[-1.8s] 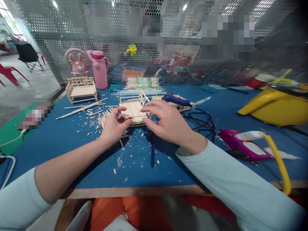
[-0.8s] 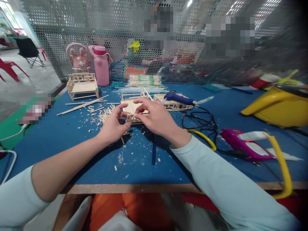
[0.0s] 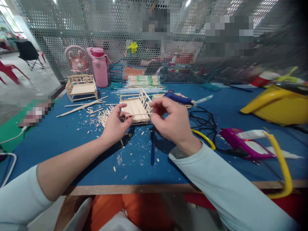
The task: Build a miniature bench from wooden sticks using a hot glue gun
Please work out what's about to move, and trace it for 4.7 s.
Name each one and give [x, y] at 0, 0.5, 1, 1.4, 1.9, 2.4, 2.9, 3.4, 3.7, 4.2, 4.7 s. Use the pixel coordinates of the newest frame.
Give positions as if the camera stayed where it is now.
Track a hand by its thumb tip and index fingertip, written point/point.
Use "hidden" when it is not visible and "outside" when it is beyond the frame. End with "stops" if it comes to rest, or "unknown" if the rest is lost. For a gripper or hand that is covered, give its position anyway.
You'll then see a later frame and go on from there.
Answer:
left hand: [132, 119]/[127, 106] [133, 119]/[128, 107] [126, 121]/[124, 106] [121, 115]/[119, 106] [131, 127]/[135, 122] [112, 111]/[112, 110] [128, 125]/[130, 121] [131, 121]/[133, 122] [130, 121]/[133, 123] [130, 120]/[127, 125] [129, 120]/[124, 127]
right hand: [152, 115]/[146, 108] [133, 117]/[133, 120] [138, 119]/[141, 125] [144, 123]/[145, 124] [134, 134]/[137, 124] [133, 124]/[134, 123] [132, 122]/[129, 122] [132, 120]/[133, 122] [132, 120]/[131, 121] [132, 120]/[128, 118] [132, 123]/[127, 121]

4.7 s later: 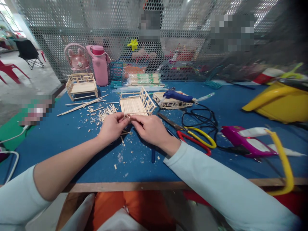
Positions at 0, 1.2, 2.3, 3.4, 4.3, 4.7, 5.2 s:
blue hot glue gun: [179, 96] hidden [163, 112] [159, 114] [170, 107] stops
left hand: [130, 119]/[125, 126] [132, 119]/[127, 126] [130, 120]/[126, 121] [125, 123]/[123, 118] [126, 127]/[121, 133] [125, 119]/[119, 128] [124, 116]/[118, 127]

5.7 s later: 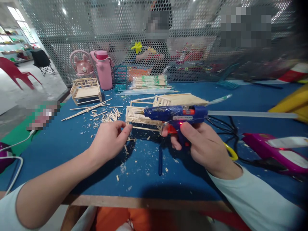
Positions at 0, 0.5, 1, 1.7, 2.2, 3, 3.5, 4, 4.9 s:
miniature wooden stick bench: [144, 116] [145, 115] [145, 115] [145, 115] [148, 114] [149, 111] [148, 112] [152, 117] [144, 96]
blue hot glue gun: [179, 116] [176, 115] [175, 116] [179, 118] [218, 75] [193, 97] stops
left hand: [131, 125]/[126, 137] [131, 125]/[126, 136] [132, 125]/[127, 136] [132, 125]/[126, 137] [131, 125]/[127, 134] [136, 128]/[132, 137] [137, 129]/[132, 137] [140, 136]/[135, 142] [133, 113]/[120, 121]
right hand: [178, 120]/[166, 128] [175, 121]/[168, 130] [175, 123]/[171, 134] [178, 125]/[173, 134] [206, 85]/[211, 82] [144, 128]/[140, 128] [143, 126]/[140, 125] [154, 124]/[152, 127] [159, 122]/[156, 123]

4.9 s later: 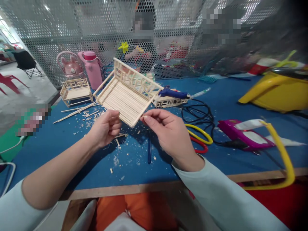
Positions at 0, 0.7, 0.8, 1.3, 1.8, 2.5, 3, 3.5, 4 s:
miniature wooden stick bench: [128, 94] [119, 100] [120, 100] [122, 101] [121, 100] [123, 99] [130, 110] [124, 111] [124, 111]
left hand: [122, 110]/[111, 118] [117, 109]/[121, 118] [117, 109]/[119, 118] [120, 113]/[106, 124] [118, 112]/[107, 124] [118, 108]/[115, 117] [120, 111]/[111, 117] [102, 106]/[101, 105] [127, 132]/[127, 119]
right hand: [144, 116]/[142, 117] [141, 128]/[141, 131] [141, 129]/[141, 132] [139, 131]/[135, 133] [143, 134]/[135, 134] [157, 132]/[155, 121] [174, 74]/[171, 78] [154, 103]/[151, 103] [125, 144]/[127, 137]

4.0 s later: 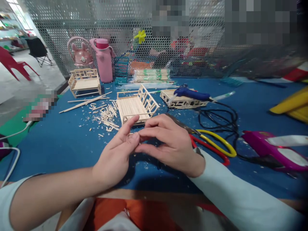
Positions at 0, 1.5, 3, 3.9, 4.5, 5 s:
left hand: [139, 132]/[139, 117] [128, 124]/[129, 119] [128, 123]/[129, 119] [130, 128]/[125, 111] [110, 99]/[111, 104] [146, 133]/[146, 142]
right hand: [136, 146]/[138, 137] [131, 124]/[130, 122] [131, 123]/[123, 119] [153, 108]/[145, 110] [204, 90]/[202, 89] [138, 143]/[135, 123]

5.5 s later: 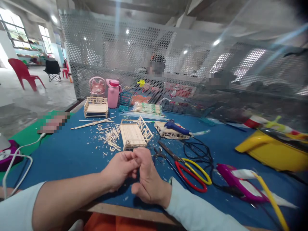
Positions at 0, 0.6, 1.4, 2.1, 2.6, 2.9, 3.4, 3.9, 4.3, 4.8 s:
blue hot glue gun: [177, 128] [177, 128] [177, 128] [173, 127] [175, 128] [181, 121] [193, 115] [160, 133] [160, 133] [162, 132]
left hand: [145, 158]/[139, 165] [150, 164]/[138, 177] [128, 143]/[123, 160] [127, 149]/[121, 145] [126, 140]/[118, 141] [126, 140]/[119, 142] [126, 130]/[112, 136] [128, 133]/[114, 140] stops
right hand: [133, 196]/[133, 150] [189, 114]/[185, 115] [168, 132]/[169, 128] [176, 134]/[175, 128] [175, 133]/[174, 128] [179, 127]/[180, 122] [189, 120]/[185, 125] [158, 141]/[151, 136] [157, 142]/[149, 136] [159, 140]/[152, 133]

